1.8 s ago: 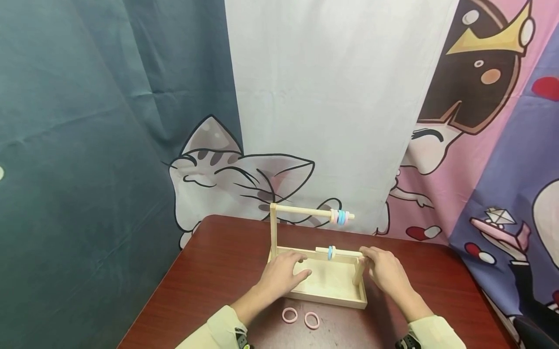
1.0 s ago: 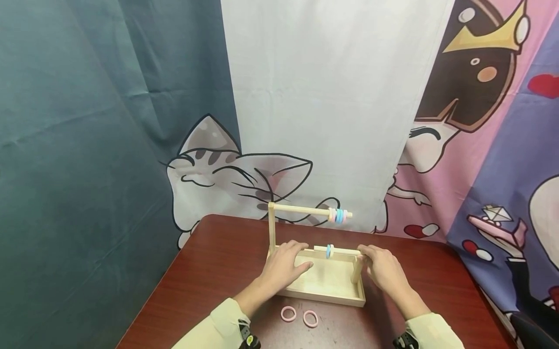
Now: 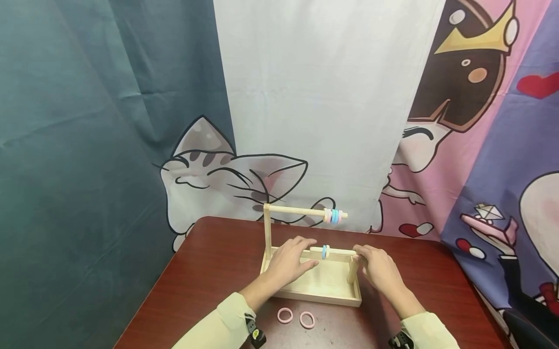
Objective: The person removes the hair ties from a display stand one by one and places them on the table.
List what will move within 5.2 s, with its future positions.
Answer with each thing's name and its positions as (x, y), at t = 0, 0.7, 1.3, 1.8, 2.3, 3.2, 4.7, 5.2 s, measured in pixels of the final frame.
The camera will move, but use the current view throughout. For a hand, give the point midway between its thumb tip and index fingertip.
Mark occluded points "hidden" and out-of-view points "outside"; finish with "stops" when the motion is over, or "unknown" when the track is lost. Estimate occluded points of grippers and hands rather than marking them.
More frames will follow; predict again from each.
blue hair tie: (324, 252) (324, 252) (324, 252) (319, 250) (311, 250) (300, 256) (315, 278) (321, 288)
left hand: (317, 253) (325, 253) (325, 254) (320, 252) (312, 252) (300, 259) (318, 281) (323, 292)

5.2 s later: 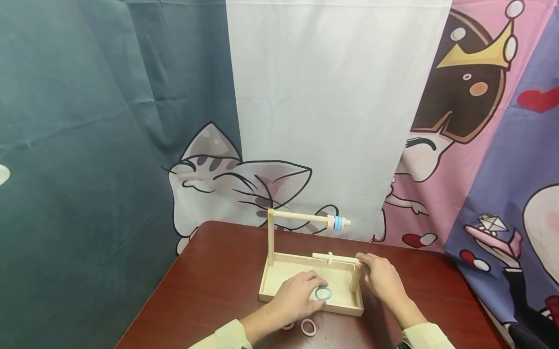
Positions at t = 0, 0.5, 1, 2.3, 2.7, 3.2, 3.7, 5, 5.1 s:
blue hair tie: (323, 294) (330, 310) (331, 322) (338, 331) (337, 336) stops
left hand: (326, 297) (332, 316) (334, 327) (339, 339) (336, 344) (336, 347) (341, 337) (315, 277) (313, 275)

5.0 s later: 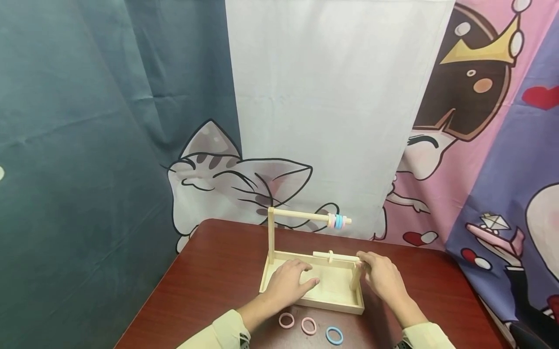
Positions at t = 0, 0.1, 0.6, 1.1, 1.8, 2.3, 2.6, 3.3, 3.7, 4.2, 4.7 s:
cream hair tie: (331, 257) (331, 257) (331, 257) (331, 257) (331, 257) (330, 256) (325, 255) (315, 254) (312, 255) (308, 260) (319, 276)
left hand: (315, 276) (314, 274) (313, 259) (323, 256) (333, 259) (332, 258) (328, 257) (318, 257) (314, 257) (312, 262) (323, 279)

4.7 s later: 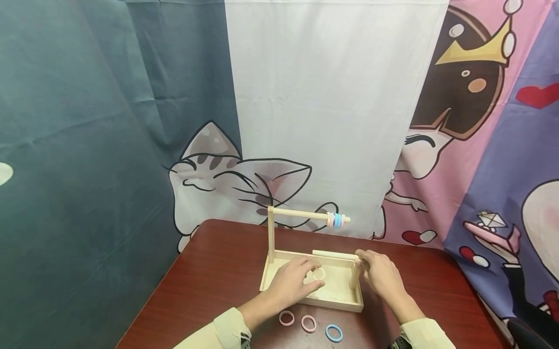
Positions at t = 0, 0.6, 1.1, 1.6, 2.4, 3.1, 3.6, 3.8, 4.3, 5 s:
cream hair tie: (319, 274) (334, 293) (339, 303) (344, 315) (356, 330) (359, 340) stops
left hand: (322, 277) (337, 297) (343, 308) (347, 322) (357, 335) outside (360, 347) (360, 348) (359, 346) (334, 291)

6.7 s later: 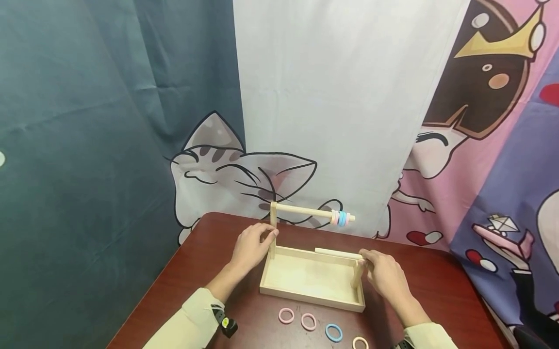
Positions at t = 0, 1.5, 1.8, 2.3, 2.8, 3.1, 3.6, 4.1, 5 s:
pink hair tie: (348, 219) (348, 219) (348, 219) (348, 219) (348, 219) (348, 219) (348, 219) (350, 218) (363, 220)
left hand: (276, 232) (280, 204) stops
right hand: (361, 262) (362, 259) (362, 260) (360, 253) (356, 232) (354, 225) (347, 221) (348, 219) (362, 222)

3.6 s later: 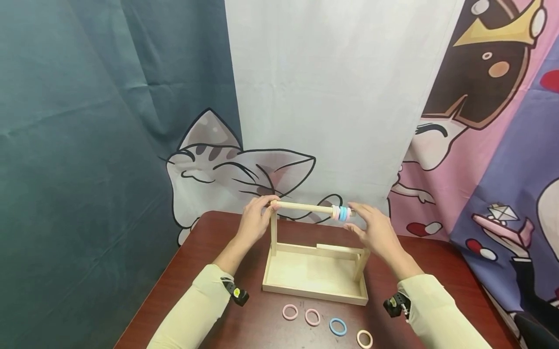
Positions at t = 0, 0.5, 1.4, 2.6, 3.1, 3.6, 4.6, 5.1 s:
pink hair tie: (349, 214) (350, 214) (364, 215) (386, 257) (389, 282) (390, 313) (387, 331) (386, 333)
right hand: (348, 216) (349, 215) (363, 217) (384, 256) (390, 290) (391, 319) (389, 340) (384, 341)

